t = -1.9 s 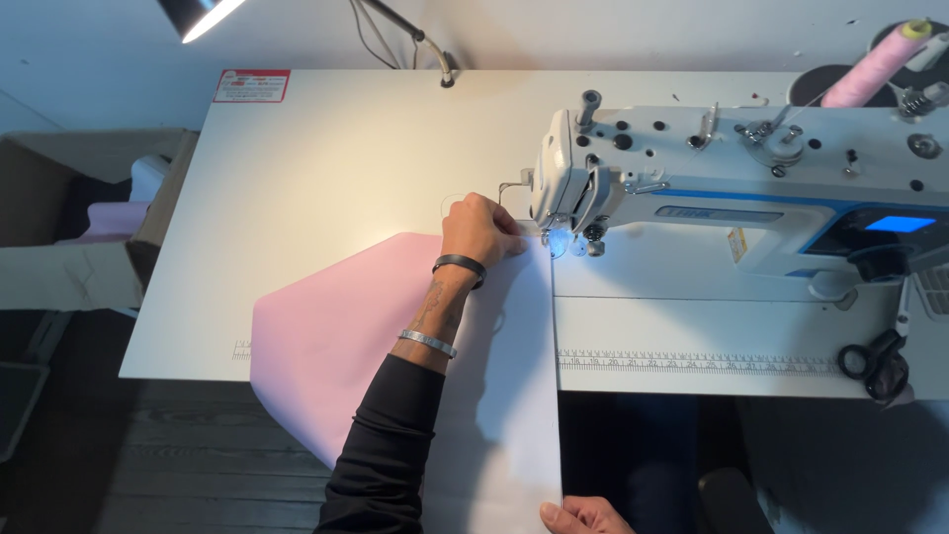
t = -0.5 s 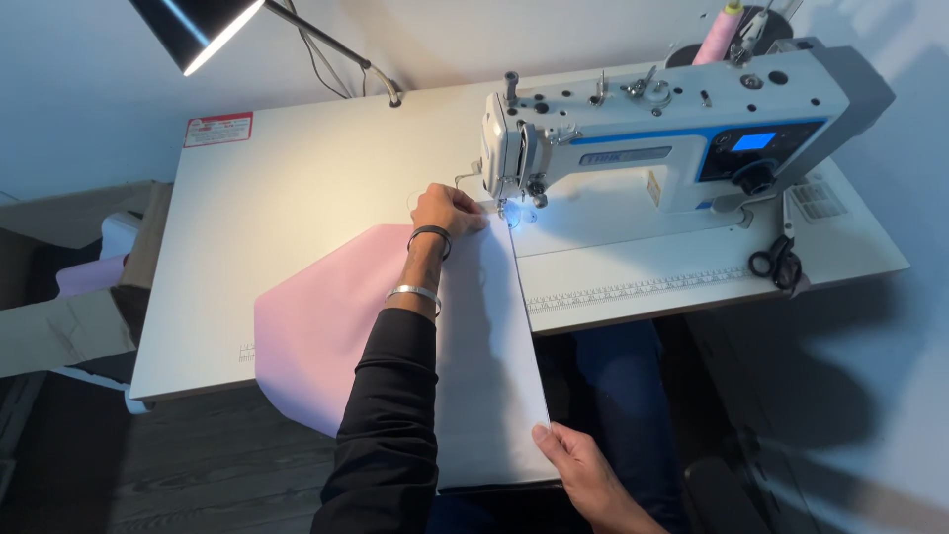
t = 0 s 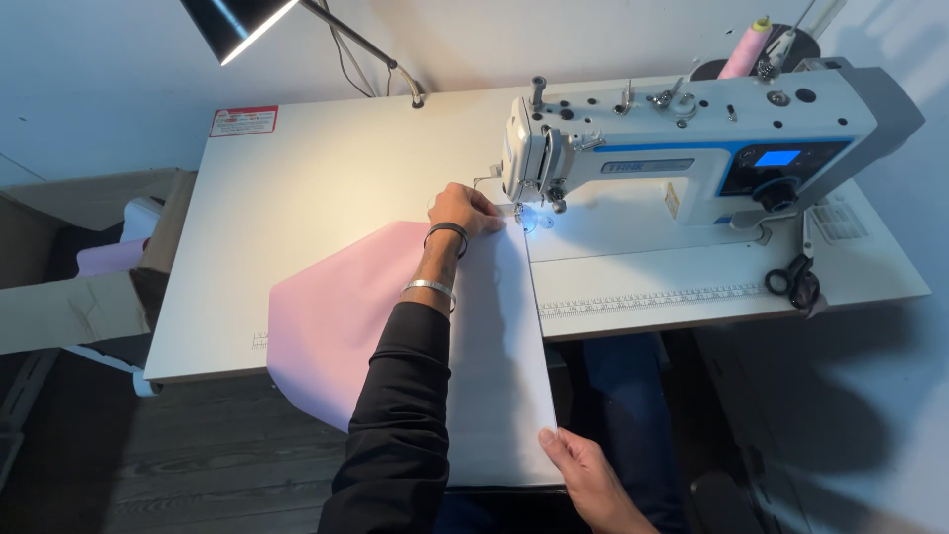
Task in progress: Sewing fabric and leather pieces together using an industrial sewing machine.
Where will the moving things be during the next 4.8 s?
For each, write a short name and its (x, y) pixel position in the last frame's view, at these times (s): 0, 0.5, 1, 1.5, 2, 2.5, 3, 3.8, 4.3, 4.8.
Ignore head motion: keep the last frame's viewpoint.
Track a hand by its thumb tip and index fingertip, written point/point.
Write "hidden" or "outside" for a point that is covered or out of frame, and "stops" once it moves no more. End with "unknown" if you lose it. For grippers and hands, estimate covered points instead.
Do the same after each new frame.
white and black fabric strip: (498, 389) (494, 386) (496, 386) (494, 374) (507, 331) (520, 342) (511, 331) (509, 336) (502, 370) (506, 374)
pink leather sheet: (368, 322) (363, 322) (366, 320) (362, 302) (361, 304) (380, 322) (373, 311) (375, 308) (372, 313) (375, 318)
left hand: (496, 227)/(493, 216) (494, 225)/(489, 216) (495, 222)/(490, 213) (502, 217)/(496, 207) (504, 222)/(499, 208) (517, 229)/(511, 216) (515, 228)/(512, 212) (517, 226)/(517, 210) (518, 222)/(511, 212) (507, 220)/(499, 216)
right hand: (543, 433)/(526, 452) (543, 436)/(532, 454) (544, 432)/(530, 451) (544, 440)/(534, 456) (729, 266)/(740, 249) (750, 271)/(742, 254) (741, 264)/(736, 245) (538, 390)/(552, 371) (550, 423)/(539, 428) (552, 419)/(550, 433)

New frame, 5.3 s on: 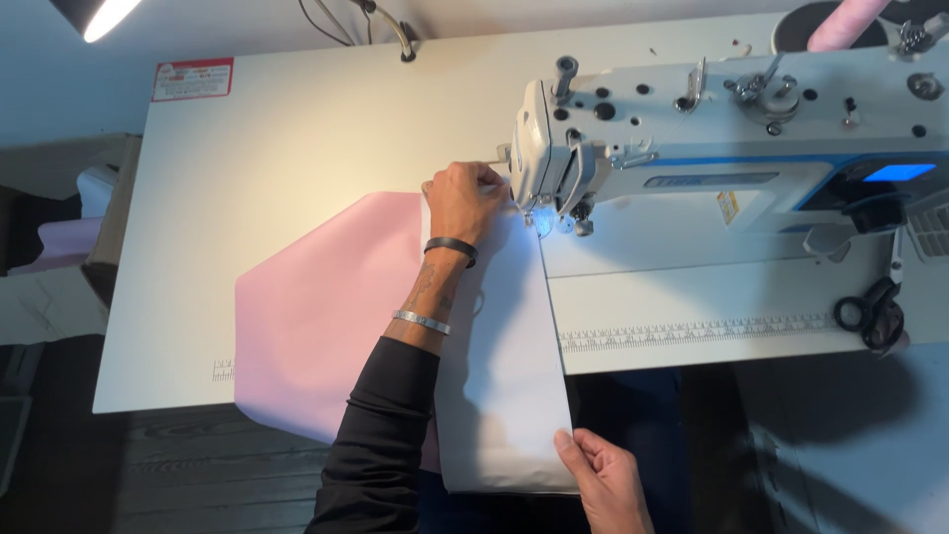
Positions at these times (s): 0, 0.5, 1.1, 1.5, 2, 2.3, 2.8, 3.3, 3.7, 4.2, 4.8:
white and black fabric strip: (501, 378) (500, 374) (502, 371) (505, 368) (496, 359) (483, 350) (469, 353) (463, 340) (456, 338) (455, 343) (466, 335)
pink leather sheet: (347, 314) (346, 313) (349, 308) (348, 310) (347, 305) (334, 304) (332, 306) (325, 306) (316, 308) (315, 315) (327, 303)
left hand: (502, 188)/(497, 186) (502, 187)/(497, 183) (502, 177)/(494, 175) (503, 172)/(491, 171) (463, 325)/(464, 278) (478, 506)/(488, 442) (459, 509)/(487, 476) (462, 507)/(491, 473) (458, 505)/(490, 473) (463, 503)/(492, 477) (487, 309)/(503, 267)
right hand: (561, 435)/(554, 457) (560, 436)/(548, 444) (561, 452)/(544, 452) (568, 449)/(553, 450) (576, 464)/(563, 450) (560, 493)/(571, 488) (565, 447)/(562, 449) (545, 434)/(524, 429) (552, 414)/(527, 429) (538, 423)/(512, 435) (543, 430)/(523, 441)

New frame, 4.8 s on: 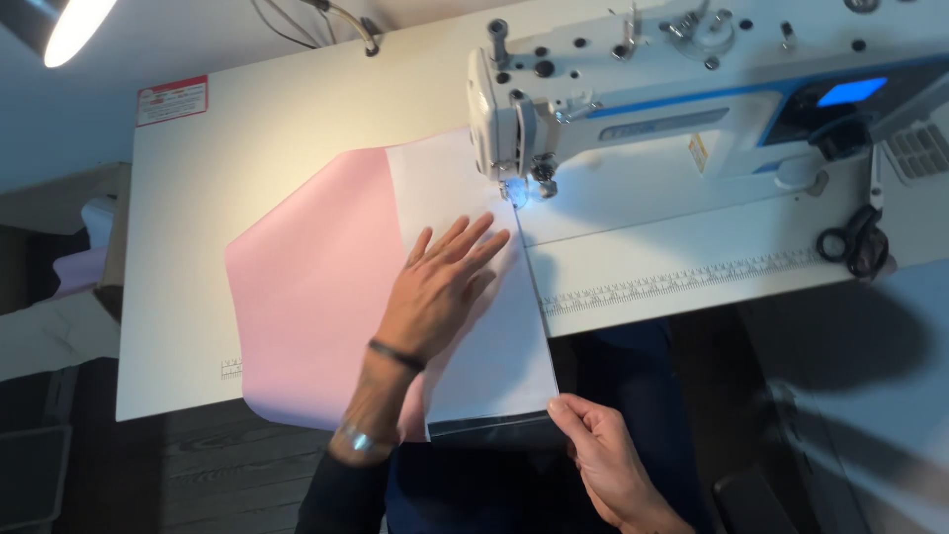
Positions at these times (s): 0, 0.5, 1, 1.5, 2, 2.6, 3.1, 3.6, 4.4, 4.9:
white and black fabric strip: (474, 314) (484, 308) (481, 307) (487, 301) (487, 295) (489, 294) (486, 288) (484, 282) (484, 274) (486, 265)
pink leather sheet: (338, 288) (340, 275) (339, 281) (347, 273) (348, 279) (344, 268) (344, 270) (343, 271) (341, 274) (342, 264)
left hand: (494, 287)/(508, 245) (499, 264)/(510, 227) (492, 257)/(502, 225) (497, 251)/(509, 217) (491, 203)/(507, 185) (489, 195)/(502, 171) (487, 185)/(499, 171) (483, 179)/(498, 161) (481, 177)/(490, 154) (481, 170)/(489, 154)
right hand: (555, 406)/(536, 418) (555, 404)/(536, 412) (556, 400)/(537, 402) (558, 391)/(536, 396) (559, 388)/(537, 396) (560, 380)/(539, 387) (557, 371)/(536, 381) (555, 365)/(539, 373) (556, 356)/(543, 360) (560, 359)/(546, 363)

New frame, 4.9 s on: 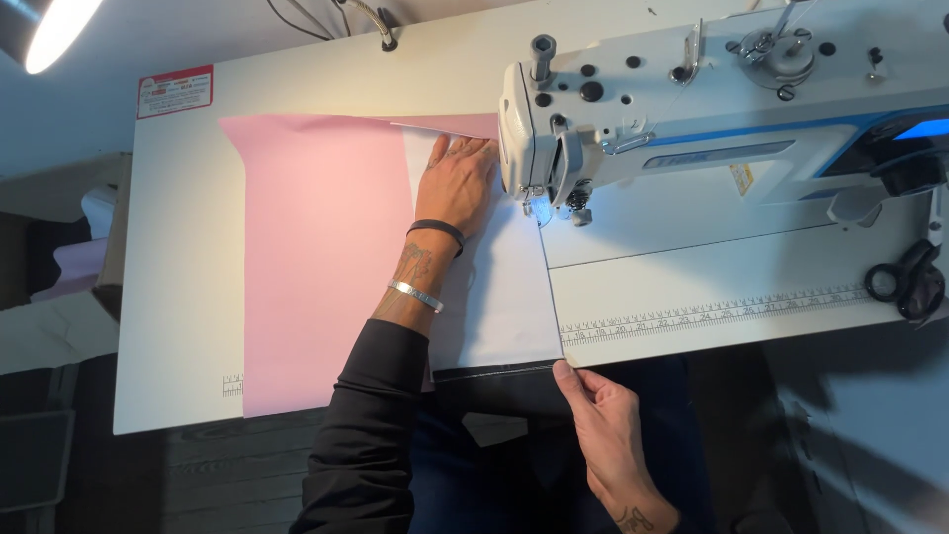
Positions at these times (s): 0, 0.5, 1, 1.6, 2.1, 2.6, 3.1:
white and black fabric strip: (489, 264) (489, 252) (483, 243) (486, 220) (486, 211) (487, 231) (490, 206)
pink leather sheet: (341, 258) (343, 256) (342, 235) (345, 184) (348, 170) (351, 196) (347, 167)
left hand: (488, 165)/(498, 149) (484, 151)/(491, 134) (487, 135)/(501, 108) (502, 97)/(523, 69) (505, 91)/(526, 63) (469, 122)/(478, 77) (475, 186)/(476, 140)
right hand: (563, 366)/(548, 368) (556, 389)/(556, 391) (555, 397)/(553, 397) (553, 396)/(555, 398) (546, 407)/(549, 411) (553, 404)/(558, 401) (553, 392)/(554, 393)

